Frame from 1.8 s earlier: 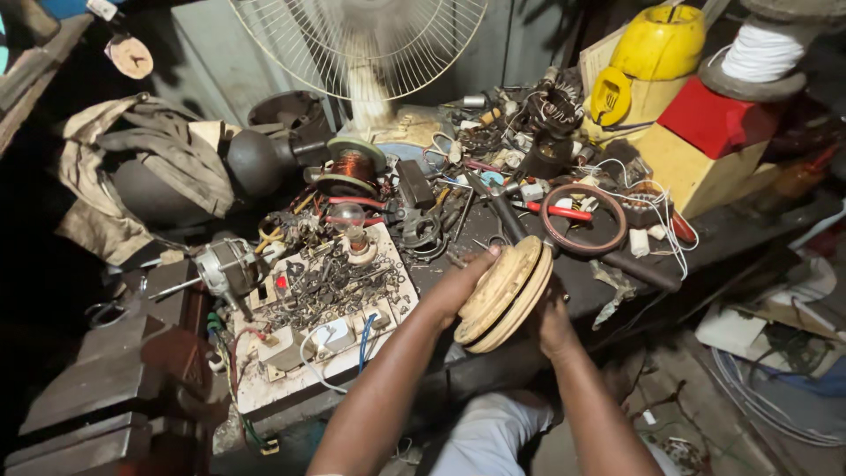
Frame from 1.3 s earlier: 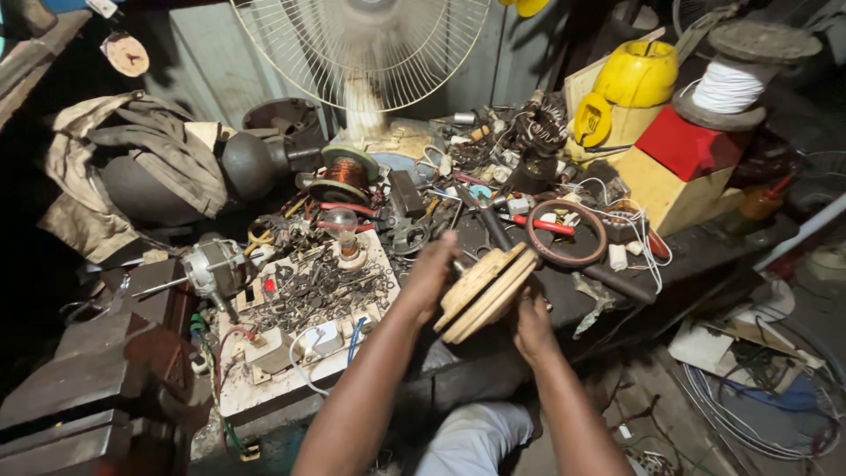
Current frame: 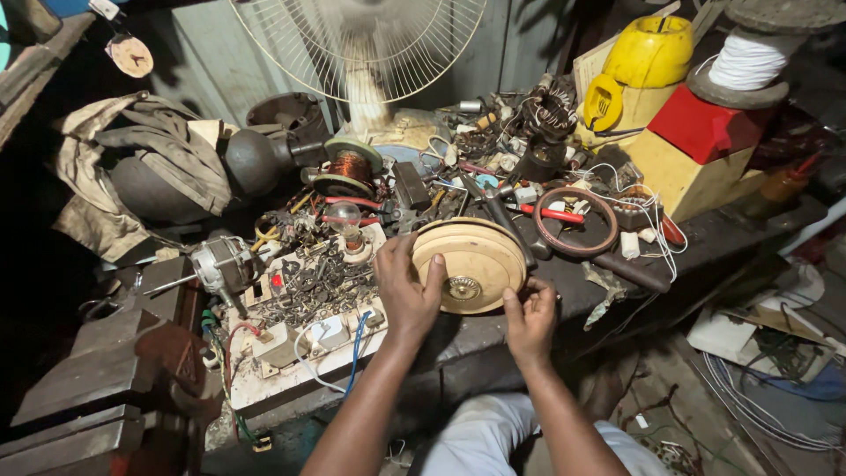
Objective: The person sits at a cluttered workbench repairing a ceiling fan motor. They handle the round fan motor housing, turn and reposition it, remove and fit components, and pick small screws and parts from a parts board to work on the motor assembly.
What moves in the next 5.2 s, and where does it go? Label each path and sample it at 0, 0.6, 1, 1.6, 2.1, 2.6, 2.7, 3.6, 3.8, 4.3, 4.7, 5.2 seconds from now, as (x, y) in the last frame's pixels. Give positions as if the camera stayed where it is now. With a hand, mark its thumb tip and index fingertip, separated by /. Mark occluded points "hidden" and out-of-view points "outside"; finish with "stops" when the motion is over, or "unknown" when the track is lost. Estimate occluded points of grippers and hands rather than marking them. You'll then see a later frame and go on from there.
cream round fan motor cover: (469, 225) (499, 249) (501, 263) (499, 265) (499, 261) (498, 261) (499, 262) (501, 264) (501, 264) (491, 257) (481, 259) (481, 265)
round fan motor housing with copper stator: (468, 270) (484, 280) (480, 282) (476, 286) (474, 286) (473, 285) (474, 286) (476, 287) (477, 288) (472, 288) (465, 291) (473, 301)
small black-handled hammer: (497, 212) (497, 212) (497, 212) (491, 210) (566, 275) (542, 317) (557, 330) (555, 339) (554, 335) (534, 332) (557, 336) (541, 253)
left hand: (438, 257)/(413, 234) (499, 255)/(461, 228) (490, 239)/(457, 233) (479, 245)/(453, 236) (483, 244)/(459, 240) (483, 244)/(458, 241) (482, 243)/(459, 241) (483, 245)/(460, 243) (483, 246)/(462, 243) (480, 254)/(466, 251) (470, 261)/(454, 260) (485, 285)/(465, 278)
right hand: (507, 282)/(523, 269) (518, 307)/(514, 295) (529, 270)/(531, 275) (499, 233)/(507, 205) (572, 311)/(593, 267) (554, 354)/(576, 324) (558, 358)/(577, 325) (551, 363)/(566, 327) (554, 365)/(566, 331) (544, 372)/(557, 345) (556, 369)/(581, 332) (549, 257)/(554, 228)

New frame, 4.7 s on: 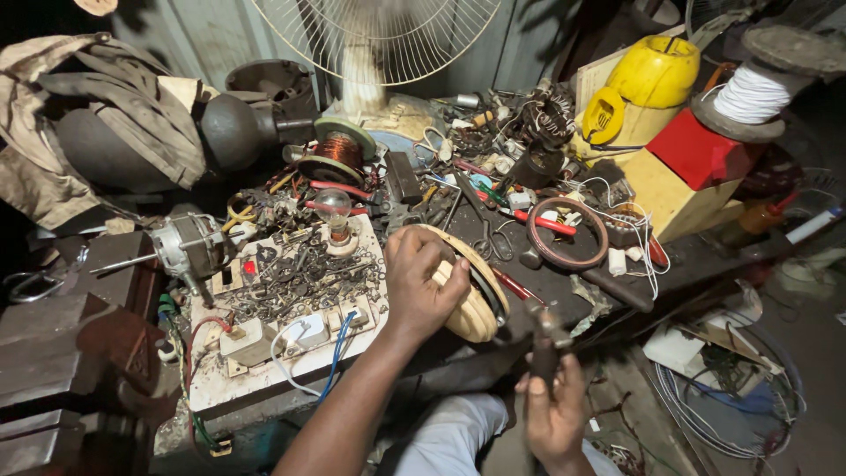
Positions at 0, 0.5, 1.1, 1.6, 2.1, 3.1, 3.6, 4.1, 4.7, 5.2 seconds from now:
cream round fan motor cover: (477, 264) (478, 271) (473, 286) (444, 310) (451, 320) (480, 306) (480, 308) (492, 297) (496, 281) (387, 141)
round fan motor housing with copper stator: (461, 299) (469, 311) (466, 326) (437, 352) (438, 360) (473, 359) (475, 364) (485, 319) stops
small black-handled hammer: (546, 350) (537, 264) (497, 200) stops
left hand: (465, 266)/(449, 263) (480, 292)/(460, 284) (484, 308)/(466, 293) (446, 328)/(426, 317) (465, 357)/(442, 351) (441, 343)/(408, 302) (441, 336)/(419, 306) (451, 329)/(434, 292) (454, 301)/(444, 274) (366, 158)/(346, 136)
right hand: (536, 380)/(564, 345) (539, 266)/(545, 237) (528, 355)/(515, 337) (493, 350)/(479, 323) (500, 371)/(487, 340) (517, 351)/(533, 317) (520, 353)/(533, 318) (527, 357)/(550, 309) (509, 345)/(561, 302) (537, 410)/(581, 370)

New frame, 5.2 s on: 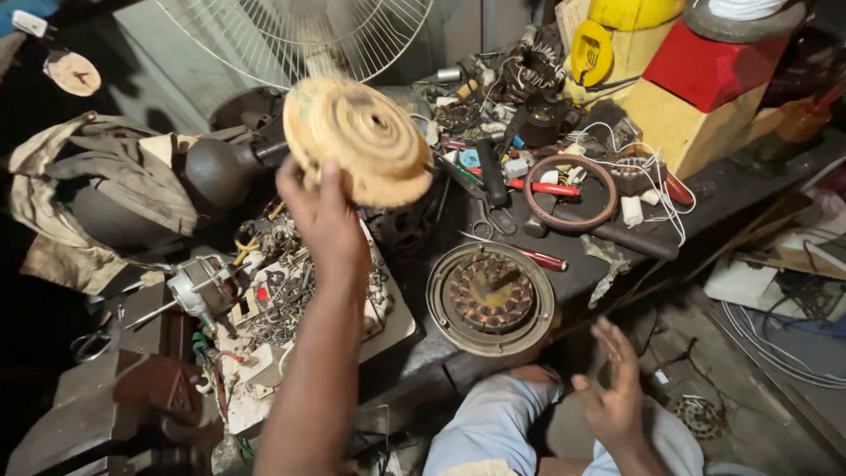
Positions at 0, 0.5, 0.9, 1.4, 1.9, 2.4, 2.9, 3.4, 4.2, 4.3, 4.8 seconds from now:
cream round fan motor cover: (358, 141) (397, 138) (413, 170) stops
left hand: (332, 167)/(312, 150) (439, 162)/(441, 148) (456, 214)/(454, 203) (491, 362)/(448, 282) (493, 351)/(456, 285) (493, 352)/(456, 291) (497, 359)/(457, 295) (493, 352)/(459, 292) (346, 245)/(324, 219) (305, 228)/(288, 211) (272, 255)/(275, 254)
right hand: (572, 378)/(614, 329) (615, 446)/(643, 401) (605, 448)/(623, 402) (601, 467)/(609, 419) outside/(618, 457) outside/(602, 450) (574, 457)/(577, 406) (540, 337)/(570, 285) (542, 329)/(568, 277) (559, 337)/(586, 293) (618, 376)/(631, 353)

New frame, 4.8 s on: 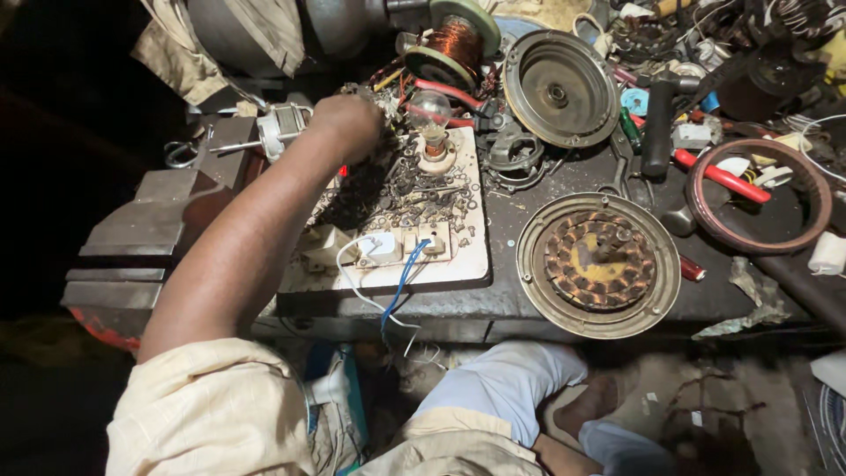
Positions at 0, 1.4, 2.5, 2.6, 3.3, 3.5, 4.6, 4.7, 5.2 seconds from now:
small crumpled dirty rag: hidden (422, 176) (618, 431) (629, 433) (611, 432) (605, 412) (598, 423) (598, 418) (606, 432)
left hand: (365, 128)/(367, 129) (406, 174)/(411, 146) outside/(612, 405) outside/(620, 406) (596, 437)/(630, 409) (592, 415)/(627, 400) (579, 427)/(607, 415) (584, 416)/(607, 408) (586, 448)/(595, 462)
right hand: (677, 415)/(709, 402) (598, 439)/(635, 393) (604, 415)/(610, 396) (621, 411)/(628, 394) (658, 441)/(613, 385) (684, 447)/(628, 379) (588, 422)/(658, 410) (584, 426)/(649, 407) (574, 446)/(595, 420)

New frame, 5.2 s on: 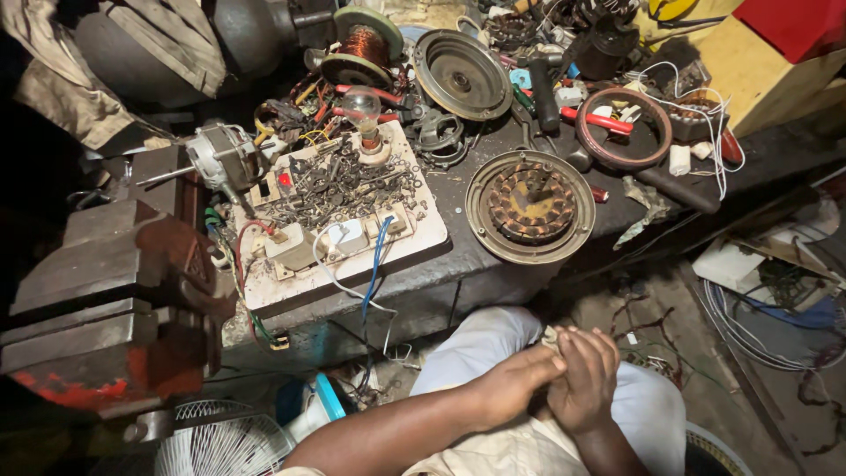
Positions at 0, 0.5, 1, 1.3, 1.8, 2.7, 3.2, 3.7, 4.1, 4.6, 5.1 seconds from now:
small crumpled dirty rag: (572, 346) (580, 357) (570, 376) (565, 375) (555, 370) (573, 389) (570, 380) (561, 369) (550, 346) (546, 348) (531, 334)
left hand: (562, 361)/(572, 372) (462, 191)/(460, 191) (448, 193)/(448, 191) (448, 187)/(449, 187) (482, 198)/(488, 203) (390, 159)/(388, 164) (435, 206)/(435, 191) (542, 407)/(544, 377) (554, 375)/(558, 326) (550, 372)/(550, 317) (516, 354)/(535, 323)
right hand: (553, 360)/(563, 332) (579, 357)/(583, 339) (565, 378)/(564, 358) (560, 373)/(558, 355) (550, 353)/(551, 334) (566, 361)/(560, 356) (563, 371)/(558, 355) (553, 370)/(557, 347) (561, 362)/(558, 328) (556, 352)/(562, 328) (531, 353)/(536, 336)

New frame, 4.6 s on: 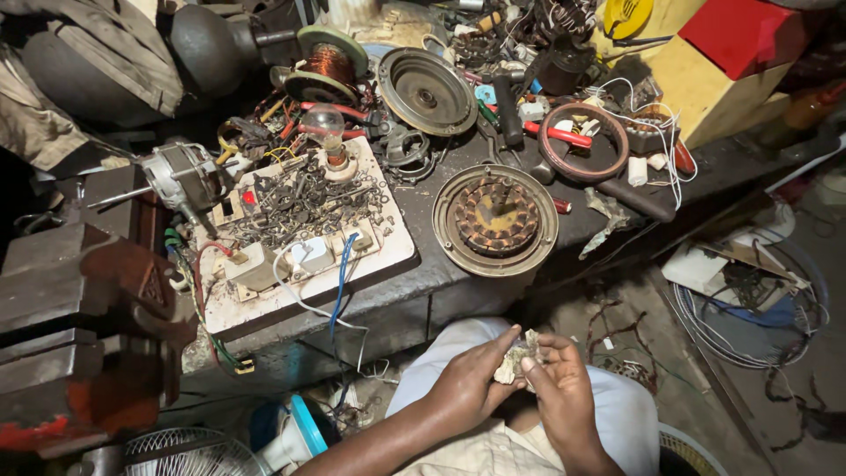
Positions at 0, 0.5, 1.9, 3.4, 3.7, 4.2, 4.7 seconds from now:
small crumpled dirty rag: (517, 360) (502, 346) hidden hidden hidden (324, 152) (326, 160)
left hand: (520, 384)/(518, 329) (487, 367)/(504, 335) (456, 386)/(460, 359) (306, 176)/(309, 178) (291, 143)/(292, 146) (338, 198)/(331, 175) (319, 189)/(315, 164)
right hand: (528, 362)/(533, 338) (503, 365)/(508, 348) (540, 424)/(544, 387) (490, 390)/(492, 359) (496, 392)/(498, 363) (481, 398)/(481, 364) (485, 401)/(486, 370)

